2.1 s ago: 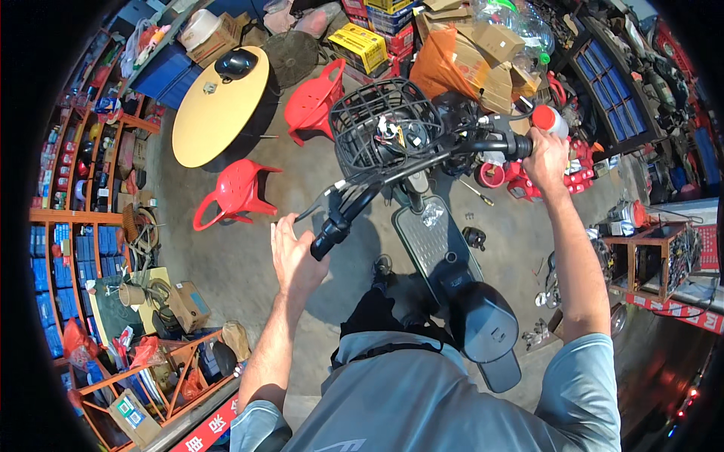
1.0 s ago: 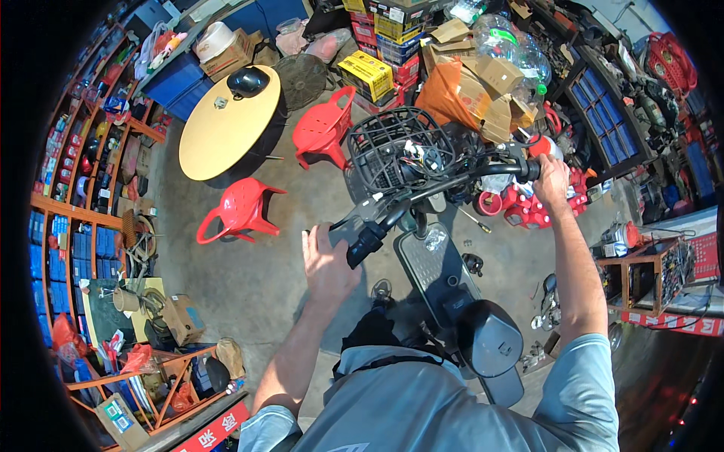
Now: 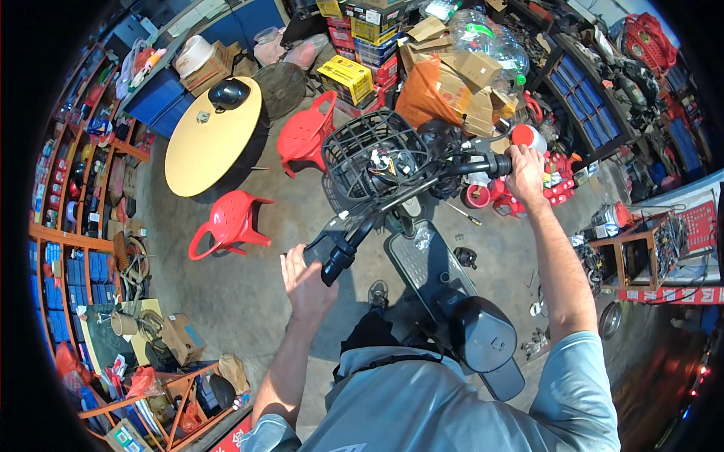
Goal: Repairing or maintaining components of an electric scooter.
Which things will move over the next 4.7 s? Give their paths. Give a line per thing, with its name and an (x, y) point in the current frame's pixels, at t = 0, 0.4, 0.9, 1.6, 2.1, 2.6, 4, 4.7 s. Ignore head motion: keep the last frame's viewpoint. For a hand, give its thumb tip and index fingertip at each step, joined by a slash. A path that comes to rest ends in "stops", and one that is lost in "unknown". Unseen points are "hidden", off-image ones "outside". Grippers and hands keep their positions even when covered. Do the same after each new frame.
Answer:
mint-green and black electric scooter: (416, 243) (410, 228) (420, 223) (427, 213) (404, 205) (398, 211) (406, 212) (425, 199)
left hand: (329, 277)/(321, 272) (333, 283)/(322, 274) (333, 287)/(322, 277) (313, 289)/(304, 283) (310, 294)/(300, 287) unknown
right hand: (515, 173)/(511, 154) (512, 176)/(516, 150) (476, 241)/(477, 235) (413, 192)/(408, 192) (397, 198)/(395, 190) (396, 191)/(402, 189) (406, 197)/(404, 200) (409, 190)/(405, 192)

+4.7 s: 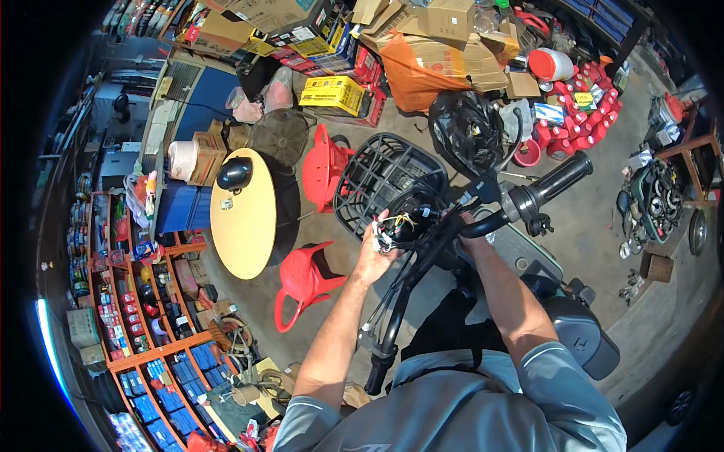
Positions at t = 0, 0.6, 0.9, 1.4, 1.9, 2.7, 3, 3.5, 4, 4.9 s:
mint-green and black electric scooter: (455, 246) (447, 254) (445, 252) (410, 290) (388, 327) stops
bundle of wires with white connectors: (394, 232) (392, 231) (395, 230) (374, 245) (371, 248) (379, 241) (385, 236) (385, 237) (384, 236) (382, 243)
left hand: (392, 238)/(388, 212) (399, 242)/(386, 212) (401, 250)/(384, 214) (381, 247)/(379, 233) (385, 242)/(384, 235) (390, 238)/(388, 234) (395, 238)/(390, 234) (394, 237)/(390, 235) (390, 235)/(384, 230) (391, 244)/(389, 230)
right hand: (443, 213)/(440, 216) (449, 212)/(446, 209) (453, 210)/(452, 209) (485, 243)/(482, 243) (394, 248)/(404, 239) (397, 236)/(413, 230) (402, 233)/(418, 229) (401, 238)/(415, 235) (404, 232)/(414, 230) (400, 243)/(409, 233)

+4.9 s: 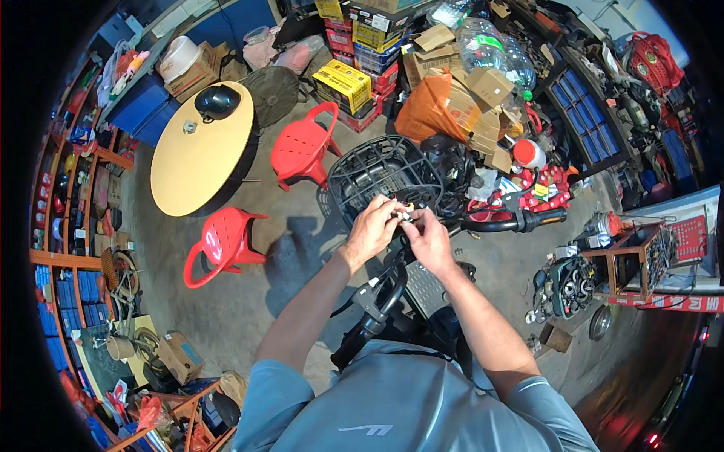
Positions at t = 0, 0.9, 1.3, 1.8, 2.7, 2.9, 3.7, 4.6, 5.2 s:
mint-green and black electric scooter: (423, 282) (423, 282) (454, 303) (482, 303) (476, 283) (482, 286) (466, 290) (480, 303) (486, 315)
bundle of wires with white connectors: (405, 214) (405, 214) (377, 209) stops
left hand: (398, 221)/(405, 208) (385, 235)/(389, 219) (335, 311)/(330, 301) (353, 316)/(344, 310) (365, 289)/(349, 286) (366, 296)/(351, 292) (371, 283)/(359, 277) (330, 264)/(318, 252) (340, 253)/(333, 238)
right hand: (407, 224)/(414, 219) (473, 249)/(473, 242) (543, 221)/(541, 198) (531, 204)/(530, 191) (527, 181)/(528, 167) (531, 189)/(532, 174) (541, 226)/(551, 204) (484, 351)/(490, 351) (494, 349)/(494, 346)

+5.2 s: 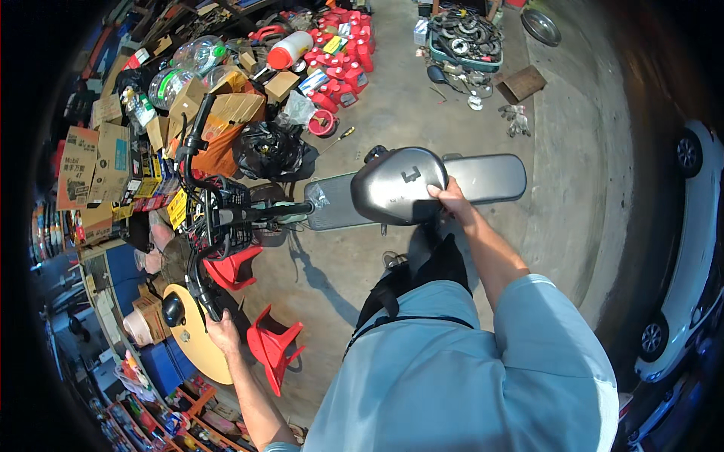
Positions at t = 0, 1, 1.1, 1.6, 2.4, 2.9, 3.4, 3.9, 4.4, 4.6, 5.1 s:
mint-green and black electric scooter: (339, 201) (331, 216) (330, 216) (325, 221) (287, 245) (268, 225) (279, 224) (299, 235) (339, 223) (352, 218) (377, 207)
left hand: (224, 312)/(215, 311) (243, 324)/(237, 329) (245, 328)/(240, 332) (260, 327)/(254, 332) (277, 332)/(271, 337) (282, 349)/(274, 351) (285, 343)/(279, 348) (286, 337)/(277, 338) (285, 327)/(279, 328) (276, 323)/(273, 327) (430, 297)/(423, 291)
right hand: (426, 187)/(431, 182) (427, 197)/(440, 186) (428, 201)/(440, 188) (432, 200)/(443, 179) (396, 210)/(392, 208) (363, 232)/(365, 228) (361, 243)/(363, 240) (419, 262)/(421, 262) (445, 283)/(446, 280) (468, 286)/(467, 281) (574, 307)/(573, 305)

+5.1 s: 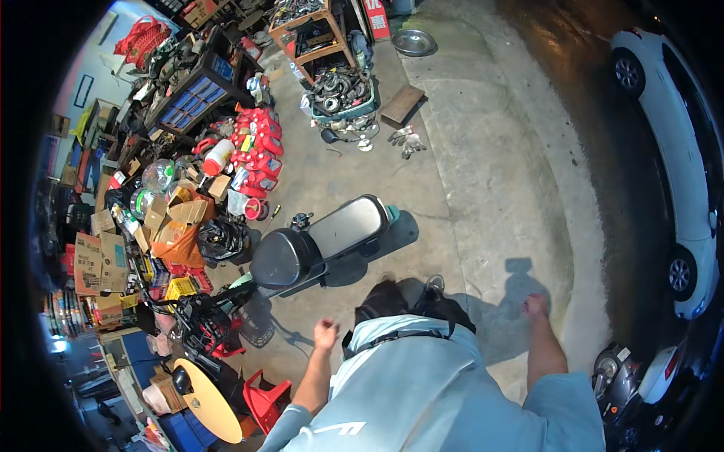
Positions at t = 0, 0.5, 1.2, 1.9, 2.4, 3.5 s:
left hand: (335, 325)/(330, 321) (377, 254)/(374, 253) (391, 211)/(389, 214) (433, 216)/(427, 229) (334, 240)/(328, 256) (330, 243)/(322, 256)
right hand: (525, 298)/(523, 296) (501, 280)/(499, 279) (511, 152)/(510, 153) (435, 84)/(434, 85) (395, 85)/(396, 89) (384, 109)/(385, 112)

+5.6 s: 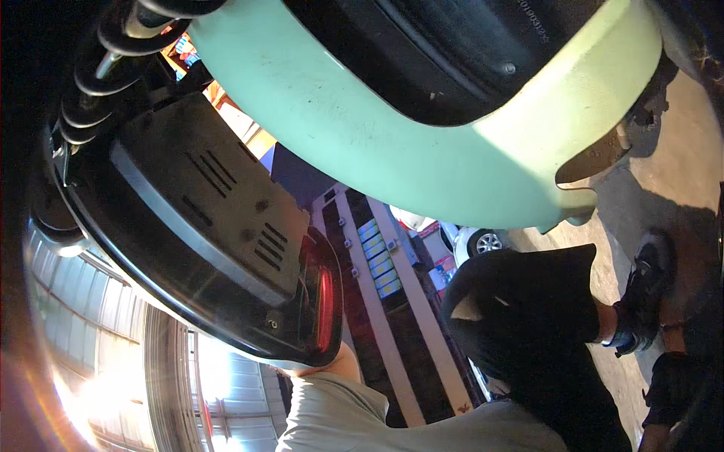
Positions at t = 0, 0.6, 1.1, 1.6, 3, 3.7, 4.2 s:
left hand: (141, 247)/(133, 193) (141, 234)/(146, 183) (144, 259)/(146, 213) (150, 235)/(149, 191) (165, 171)/(170, 122) (171, 107)/(172, 72) (188, 102)/(189, 69)

